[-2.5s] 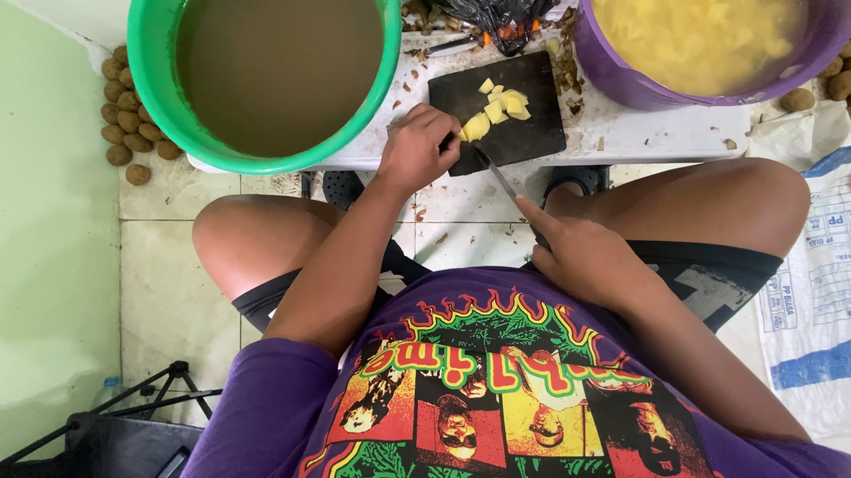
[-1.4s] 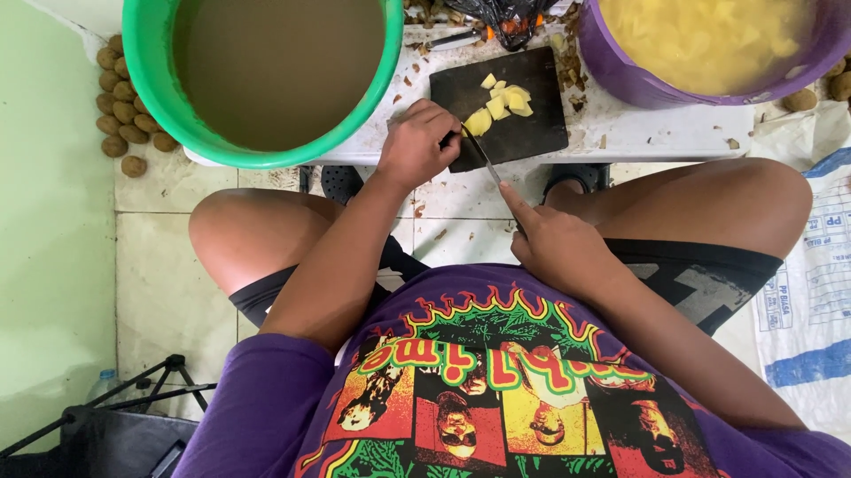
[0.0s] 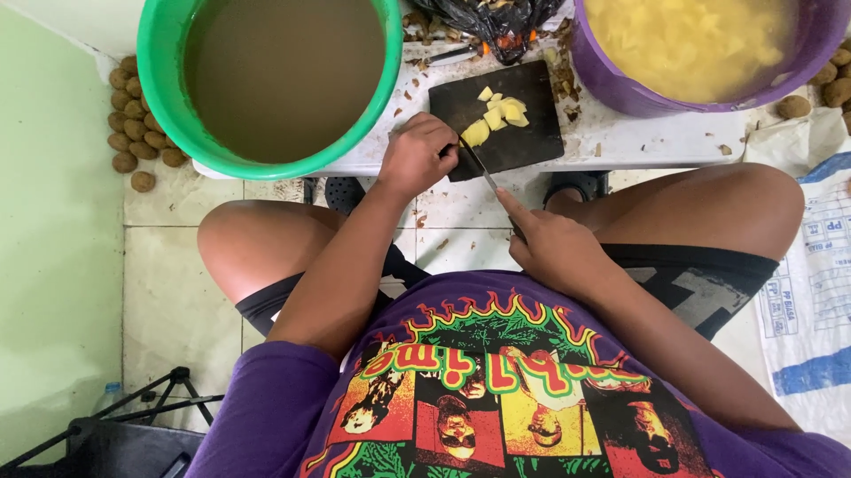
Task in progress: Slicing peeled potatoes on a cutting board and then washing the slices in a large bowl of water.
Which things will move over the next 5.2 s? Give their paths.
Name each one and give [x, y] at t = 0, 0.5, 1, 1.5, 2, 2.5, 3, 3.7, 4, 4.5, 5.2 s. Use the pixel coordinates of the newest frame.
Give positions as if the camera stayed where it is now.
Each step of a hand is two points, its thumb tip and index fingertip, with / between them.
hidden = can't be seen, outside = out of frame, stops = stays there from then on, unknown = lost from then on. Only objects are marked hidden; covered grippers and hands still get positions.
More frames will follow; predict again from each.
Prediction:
kitchen knife with wooden handle: [493, 185] [493, 186] [493, 186] [509, 198] [496, 187] [494, 185] [494, 186] [505, 197] [533, 198] [571, 134] [555, 135]
left hand: [453, 143]/[455, 144] [454, 141]/[454, 145] [456, 141]/[459, 137] [454, 140]/[455, 141] [453, 142]/[453, 145] [452, 141]/[452, 144] [452, 143]/[454, 140] [457, 142]/[458, 140] [458, 142]/[459, 136] [459, 144]/[466, 126] [462, 142]/[471, 123]
right hand: [514, 241]/[499, 192] [512, 241]/[498, 195] [518, 244]/[500, 197] [535, 255]/[519, 205] [519, 242]/[505, 193] [517, 242]/[502, 194] [518, 244]/[500, 194] [530, 252]/[513, 203] [559, 256]/[545, 200] [578, 181]/[588, 153] [574, 164]/[577, 144]

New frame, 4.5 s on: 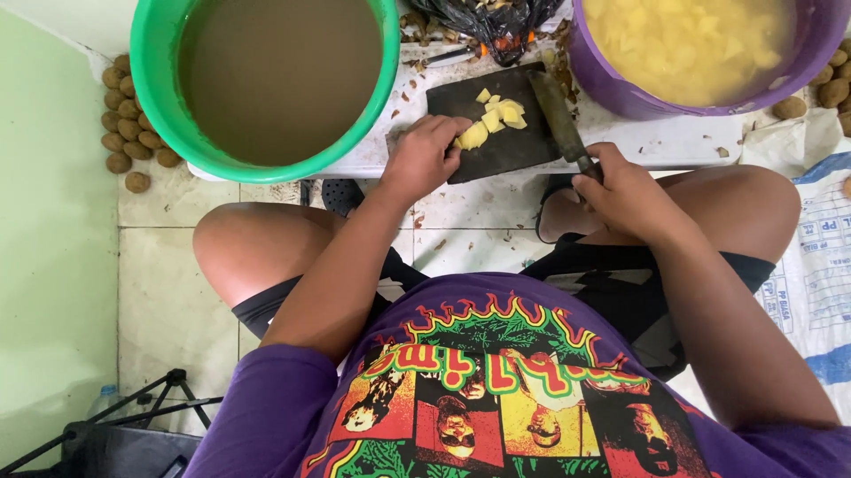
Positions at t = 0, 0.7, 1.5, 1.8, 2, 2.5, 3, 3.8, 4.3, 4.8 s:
kitchen knife with wooden handle: [569, 137] [553, 137] [532, 156] [528, 159] [527, 160] [518, 163] [518, 166] [530, 150] [721, 59] [707, 64]
pile of cut potato pieces: [491, 119] [489, 120] [488, 131] [488, 132] [489, 130] [489, 129] [487, 131] [503, 106] [704, 3] [698, 28]
left hand: [457, 146]/[464, 129] [460, 144]/[469, 125] [468, 148]/[479, 124] [471, 154]/[482, 123] [484, 176]/[484, 139] [491, 161]/[484, 141] [475, 153]/[477, 141] [452, 122]/[457, 112] [472, 132]/[471, 92] [462, 103]/[479, 97]
right hand: [576, 184]/[586, 156] [572, 166]/[575, 146] [554, 180]/[553, 164] [549, 184]/[550, 166] [547, 187]/[547, 168] [533, 194]/[536, 172] [530, 193]/[534, 170] [549, 177]/[540, 159] [733, 113]/[743, 64] [716, 133]/[728, 82]

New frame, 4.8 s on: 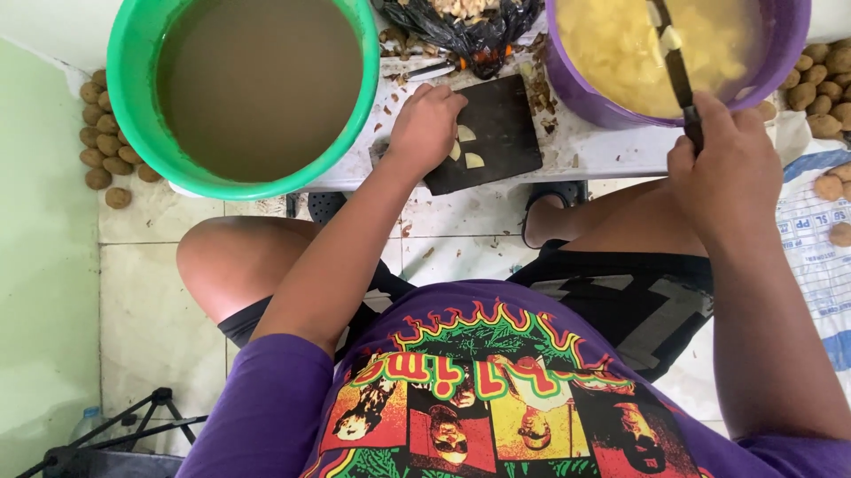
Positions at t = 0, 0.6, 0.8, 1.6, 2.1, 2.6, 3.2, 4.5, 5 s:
kitchen knife with wooden handle: [678, 77] [698, 82] [698, 86] [693, 89] [693, 95] [550, 170] [507, 186] [713, 81] [704, 75]
few potato slices: [465, 143] [465, 144] [465, 143] [462, 148] [475, 152] [465, 152] [469, 151] [704, 16] hidden
left hand: [446, 114]/[462, 108] [448, 118]/[464, 110] [447, 114]/[464, 109] [440, 146]/[467, 126] [472, 165]/[482, 137] [445, 163]/[455, 134] [458, 163]/[459, 138] unknown
right hand: [689, 143]/[698, 94] [699, 134]/[721, 88] [698, 138]/[718, 89] [702, 140]/[708, 97] [692, 150]/[716, 102] [577, 208]/[576, 181] [528, 221]/[529, 196] [722, 127]/[745, 87] [721, 133]/[737, 89]

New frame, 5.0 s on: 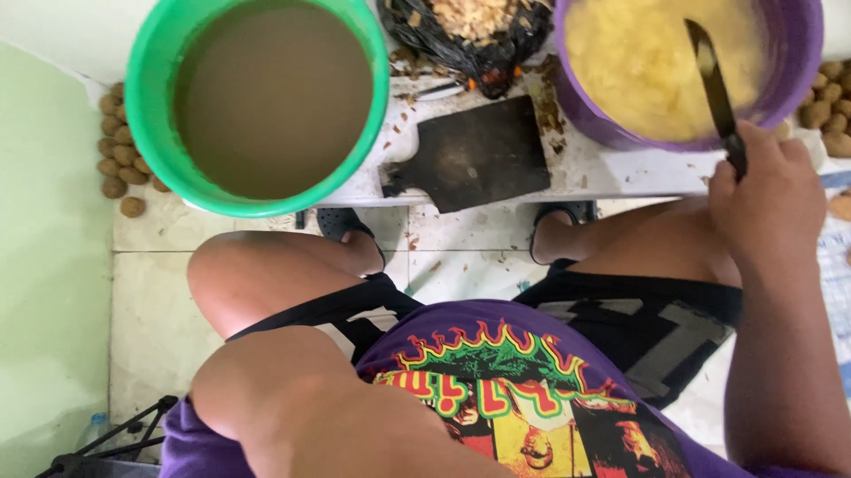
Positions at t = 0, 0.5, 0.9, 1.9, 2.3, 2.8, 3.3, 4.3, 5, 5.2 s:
kitchen knife with wooden handle: [719, 106] [739, 96] [661, 118] [521, 156] stops
mass of thin potato slices: [652, 66] [652, 66] [652, 66] [725, 22] [752, 2] outside [730, 10] outside [714, 11] outside
right hand: [737, 164]/[753, 120] [736, 163]/[759, 123] [531, 178]/[515, 158] [663, 87]/[672, 63] [684, 78]/[671, 58] [718, 55]/[705, 56] [677, 101]/[670, 60] [714, 53]/[687, 44] outside [688, 23]/outside

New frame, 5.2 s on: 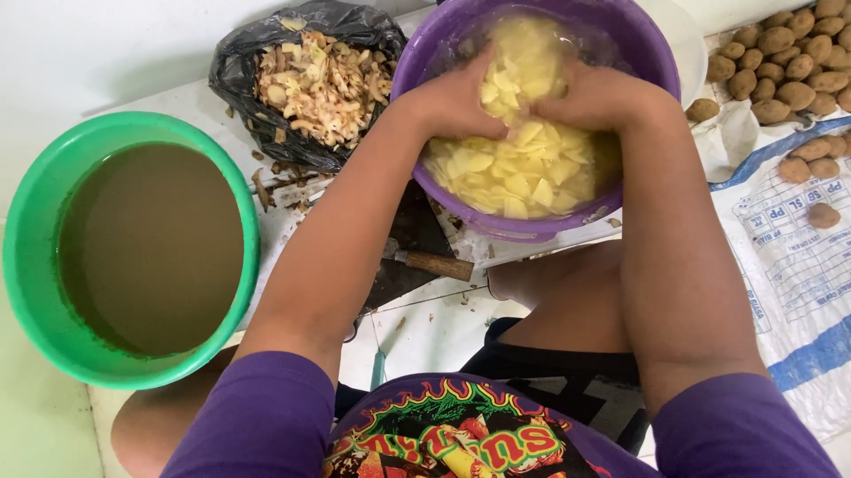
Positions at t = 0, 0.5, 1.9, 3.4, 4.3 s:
mass of thin potato slices: [516, 122] [527, 116] [522, 119] [512, 137] [528, 143]
whole peeled potato: hidden hidden hidden [491, 134] [483, 82]
left hand: [505, 138]/[495, 38] [498, 141]/[519, 83] [503, 127]/[519, 59] [485, 176]/[483, 122] [489, 110]/[488, 71]
right hand: [528, 109]/[556, 56] [543, 136]/[533, 90] [552, 132]/[539, 110] [522, 188]/[520, 123] [532, 112]/[528, 77]

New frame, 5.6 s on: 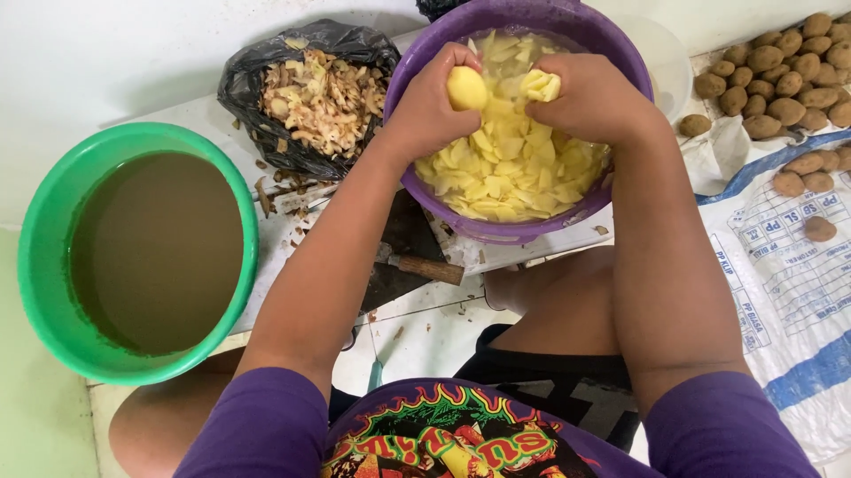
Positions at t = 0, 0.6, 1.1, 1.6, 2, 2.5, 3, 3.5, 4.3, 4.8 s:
mass of thin potato slices: [512, 139] [515, 153] [515, 153] [503, 135] [503, 145] [505, 141] [505, 117] [497, 128] [504, 173] [504, 173]
whole peeled potato: [465, 89] [500, 105] [562, 52] [526, 121] [523, 128] [528, 126] [551, 83] [548, 83] [536, 87] [521, 106]
left hand: [476, 115]/[477, 76] [501, 136]/[511, 94] [532, 113]/[536, 22] [491, 161]/[491, 76] [491, 170]/[500, 95] [483, 164]/[514, 93] [480, 115]/[504, 68] [488, 96]/[503, 76] [486, 115]/[499, 91] [523, 145]/[524, 66]
right hand: [533, 107]/[544, 101] [548, 103]/[527, 66] [555, 60]/[555, 51] [515, 142]/[514, 118] [514, 160]/[524, 143] [527, 160]/[505, 113] [542, 112]/[530, 74] [548, 106]/[538, 69] [539, 112]/[543, 93] [533, 122]/[526, 93]

